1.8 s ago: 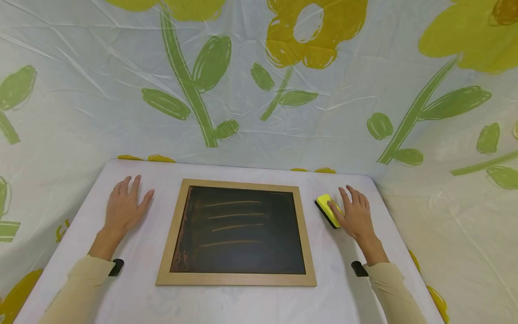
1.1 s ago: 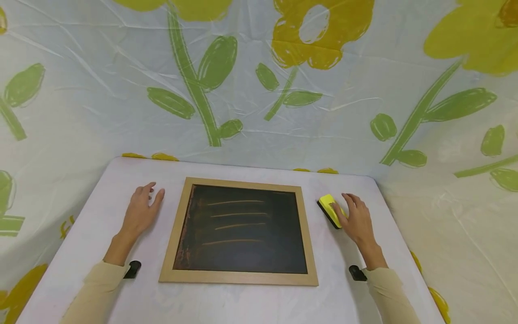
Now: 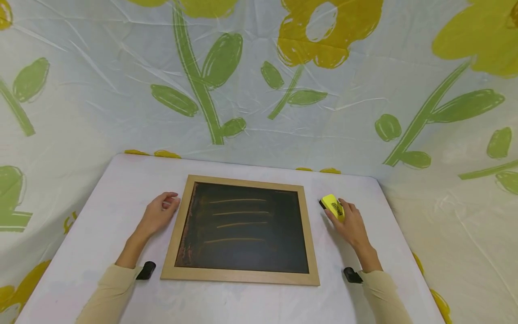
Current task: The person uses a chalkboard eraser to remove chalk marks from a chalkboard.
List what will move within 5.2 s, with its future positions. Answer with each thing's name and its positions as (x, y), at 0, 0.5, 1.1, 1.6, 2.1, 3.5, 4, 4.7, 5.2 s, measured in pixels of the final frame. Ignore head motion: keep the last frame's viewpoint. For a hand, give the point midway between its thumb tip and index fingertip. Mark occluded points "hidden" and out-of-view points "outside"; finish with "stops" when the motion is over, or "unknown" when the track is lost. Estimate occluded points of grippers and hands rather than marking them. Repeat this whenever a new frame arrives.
yellow chalkboard eraser: (333, 208) (332, 208) (329, 205) (324, 200) (312, 196) (280, 201) (274, 200) (265, 199) (257, 199)
right hand: (342, 206) (341, 207) (339, 205) (334, 200) (322, 197) (288, 201) (282, 200) (273, 199) (264, 198)

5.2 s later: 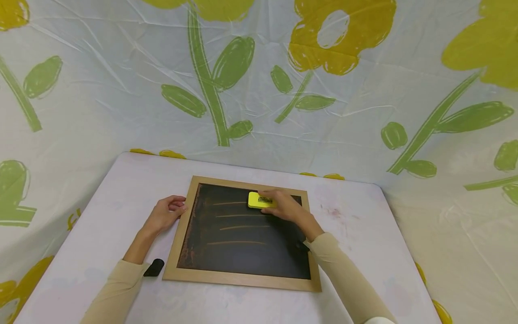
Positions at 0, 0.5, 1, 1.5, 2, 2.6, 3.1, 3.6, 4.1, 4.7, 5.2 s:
yellow chalkboard eraser: (261, 202) (249, 201) (235, 202) (226, 202) (220, 203) (233, 202) (249, 201) (265, 201) (275, 203) (283, 211) (289, 219)
right hand: (268, 201) (255, 201) (243, 201) (234, 202) (228, 202) (241, 202) (256, 201) (272, 201) (282, 203) (289, 212) (294, 221)

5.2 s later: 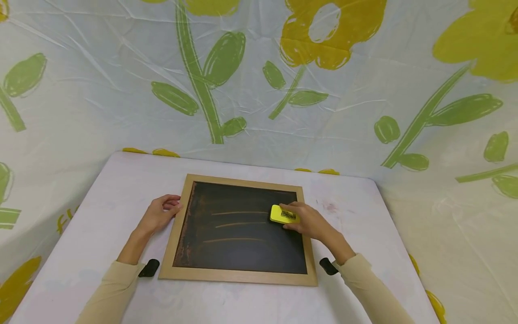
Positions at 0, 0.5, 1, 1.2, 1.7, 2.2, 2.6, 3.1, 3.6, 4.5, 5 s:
yellow chalkboard eraser: (284, 215) (279, 214) (271, 212) (268, 211) (259, 210) (251, 210) (240, 210) (227, 211) (219, 211) (240, 209) (257, 209)
right hand: (290, 217) (286, 216) (277, 213) (274, 212) (265, 211) (257, 211) (246, 211) (233, 212) (226, 212) (247, 210) (264, 210)

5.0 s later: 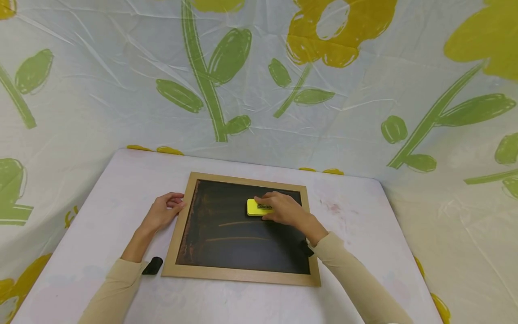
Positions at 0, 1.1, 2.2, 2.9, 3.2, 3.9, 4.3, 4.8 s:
yellow chalkboard eraser: (261, 208) (284, 213) (281, 222) (268, 221) (261, 220) (243, 220) (234, 221) (227, 222)
right hand: (267, 209) (290, 215) (287, 224) (274, 223) (267, 222) (249, 222) (239, 223) (234, 224)

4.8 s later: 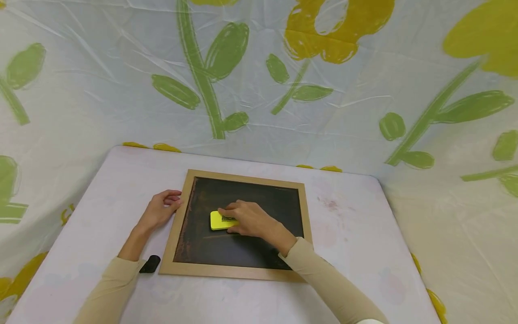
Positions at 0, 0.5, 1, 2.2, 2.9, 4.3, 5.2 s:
yellow chalkboard eraser: (224, 220) (237, 220) (256, 219) (278, 228) (281, 237) (256, 233) (233, 233)
right hand: (231, 221) (244, 221) (262, 221) (283, 230) (287, 240) (261, 236) (238, 235)

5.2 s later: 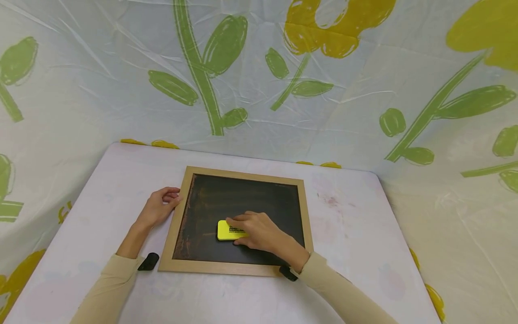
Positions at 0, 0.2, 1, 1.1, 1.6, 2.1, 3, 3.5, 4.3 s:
yellow chalkboard eraser: (232, 230) (229, 231) (208, 233) (209, 233) (216, 233) (233, 232) (258, 233) (272, 234) (278, 228)
right hand: (238, 232) (234, 233) (215, 237) (215, 237) (222, 236) (239, 235) (263, 236) (277, 237) (284, 230)

